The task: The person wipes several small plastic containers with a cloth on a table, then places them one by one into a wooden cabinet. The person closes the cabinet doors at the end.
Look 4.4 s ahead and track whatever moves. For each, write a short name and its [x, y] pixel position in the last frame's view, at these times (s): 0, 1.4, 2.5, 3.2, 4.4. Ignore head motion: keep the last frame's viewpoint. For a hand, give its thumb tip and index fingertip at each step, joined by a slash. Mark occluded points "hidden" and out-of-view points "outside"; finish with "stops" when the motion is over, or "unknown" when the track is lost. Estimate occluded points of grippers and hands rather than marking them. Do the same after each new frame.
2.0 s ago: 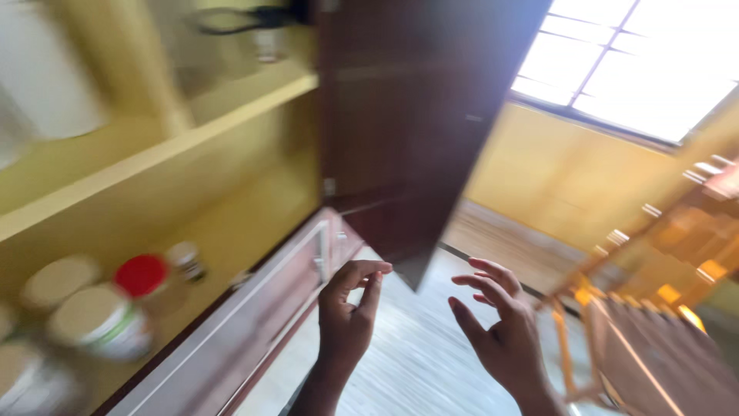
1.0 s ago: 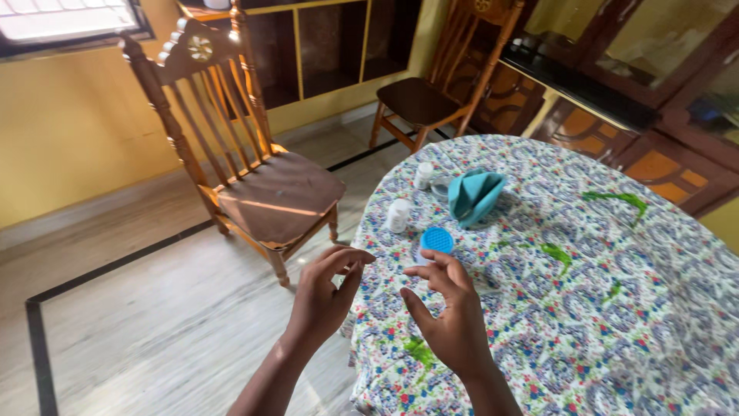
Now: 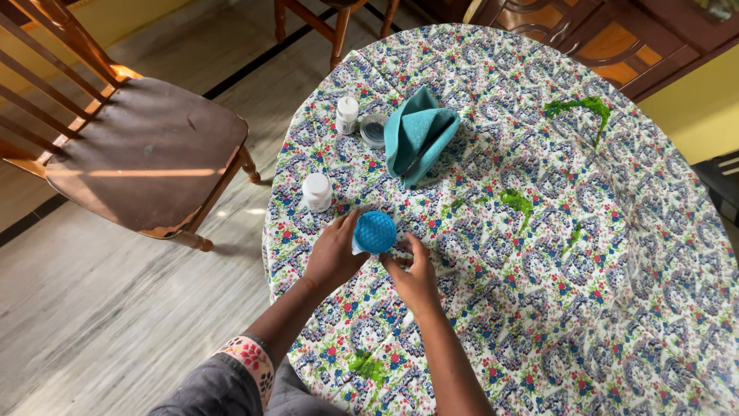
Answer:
small jar with blue lid: [374, 233] outside hidden hidden hidden
left hand: [368, 255]/[356, 206] outside/[11, 373] unknown
right hand: [382, 255]/[405, 231] outside/[177, 322] unknown

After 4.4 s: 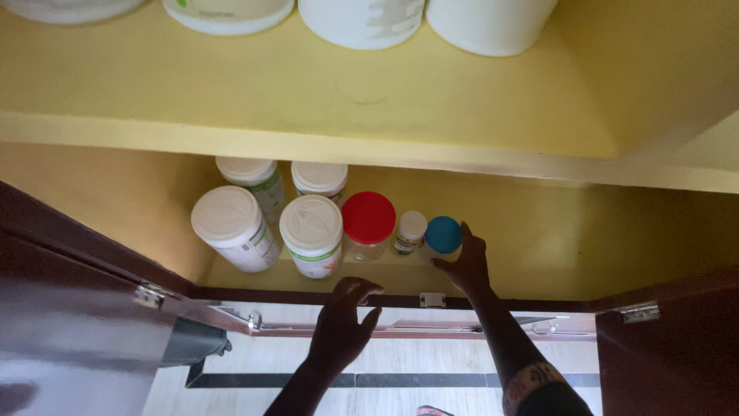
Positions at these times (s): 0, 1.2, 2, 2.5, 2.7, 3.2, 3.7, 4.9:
small jar with blue lid: [441, 238] [446, 180] stops

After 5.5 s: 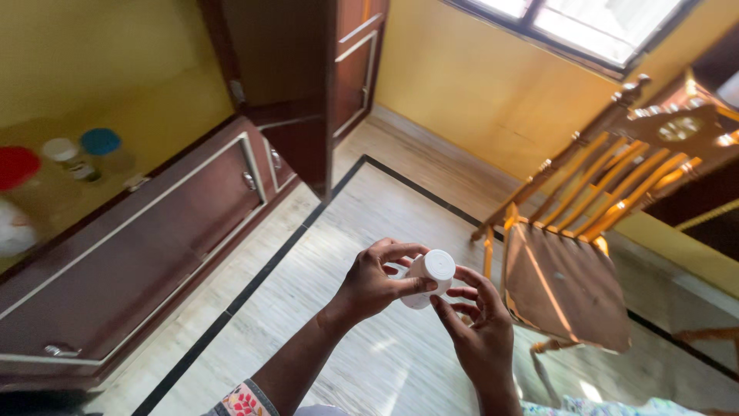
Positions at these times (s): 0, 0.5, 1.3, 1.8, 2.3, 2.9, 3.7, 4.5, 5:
plain white pill bottle: [428, 277] [222, 254] [97, 146] [106, 128] [115, 133] [60, 114] [60, 114] hidden hidden
left hand: [434, 289]/[429, 255] [235, 259]/[241, 230] [95, 168]/[79, 153] [71, 174]/[63, 165] [68, 180]/[63, 173] [74, 159]/[69, 151] [144, 118]/[149, 108] [343, 234]/[358, 229] [456, 322]/[468, 320]
right hand: [435, 302]/[454, 271] [255, 280]/[271, 242] [131, 171]/[129, 141] [124, 144]/[131, 126] [130, 148]/[139, 134] [114, 161]/[116, 140] [198, 136]/[202, 126] [363, 272]/[371, 265] [483, 400]/[495, 392]

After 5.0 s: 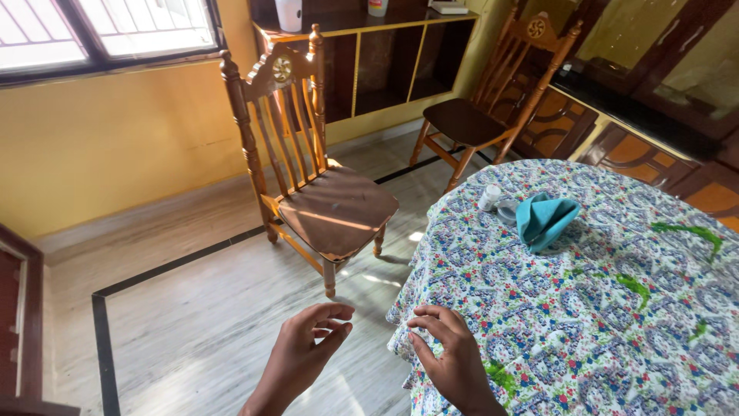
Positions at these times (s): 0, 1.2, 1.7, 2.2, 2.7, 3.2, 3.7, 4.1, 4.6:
small white bottle with label: [490, 198] [490, 198] [477, 244] [477, 233] [459, 189] [399, 173] [223, 221] outside hidden
left hand: [348, 328]/[349, 314] [431, 214]/[437, 207] [467, 251]/[470, 237] [469, 240]/[475, 229] [452, 196]/[452, 180] [392, 183]/[391, 163] [224, 235]/[207, 207] outside unknown
right hand: [415, 339]/[413, 325] [481, 243]/[493, 231] [477, 257]/[493, 243] [472, 244]/[487, 236] [456, 208]/[471, 194] [405, 193]/[413, 167] [250, 237]/[246, 200] [23, 405]/outside outside

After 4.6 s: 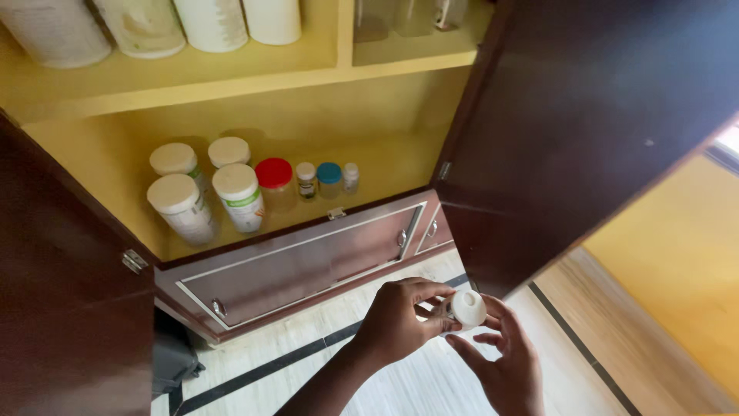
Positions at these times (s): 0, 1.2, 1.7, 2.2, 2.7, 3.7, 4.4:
small white bottle with label: [463, 310] [375, 168] [372, 165] [366, 155] [366, 155] hidden hidden
left hand: [460, 328]/[455, 294] [332, 187]/[337, 173] [331, 188]/[339, 174] [346, 198]/[347, 180] [349, 195]/[348, 179] [553, 360]/[565, 350] outside
right hand: [452, 341]/[477, 299] [373, 177]/[382, 163] [369, 174]/[378, 162] [370, 185]/[377, 173] [378, 201]/[388, 187] outside outside

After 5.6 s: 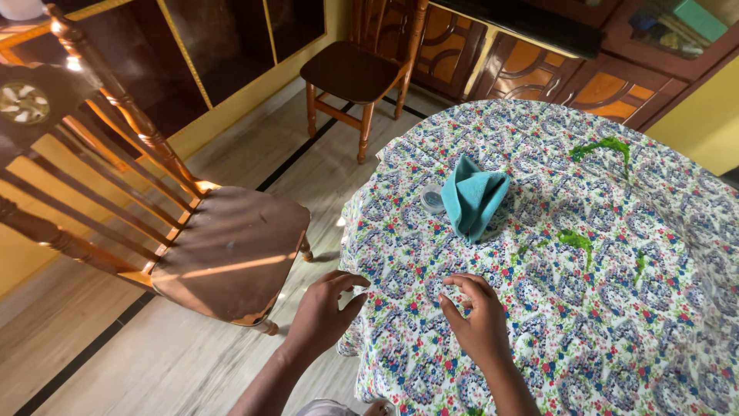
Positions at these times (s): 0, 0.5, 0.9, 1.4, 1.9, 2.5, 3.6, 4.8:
clear round plastic container: [433, 200] [433, 200] [433, 200] [460, 244] [431, 232] [289, 281] hidden hidden
left hand: [365, 299]/[368, 282] [402, 262]/[405, 252] [439, 260]/[441, 244] [452, 277]/[449, 255] [415, 258]/[411, 245] [290, 278]/[283, 258] unknown
right hand: [441, 298]/[446, 281] [437, 273]/[446, 256] [441, 287]/[459, 270] [452, 290]/[468, 280] [440, 269]/[450, 254] [335, 278]/[336, 252] outside unknown

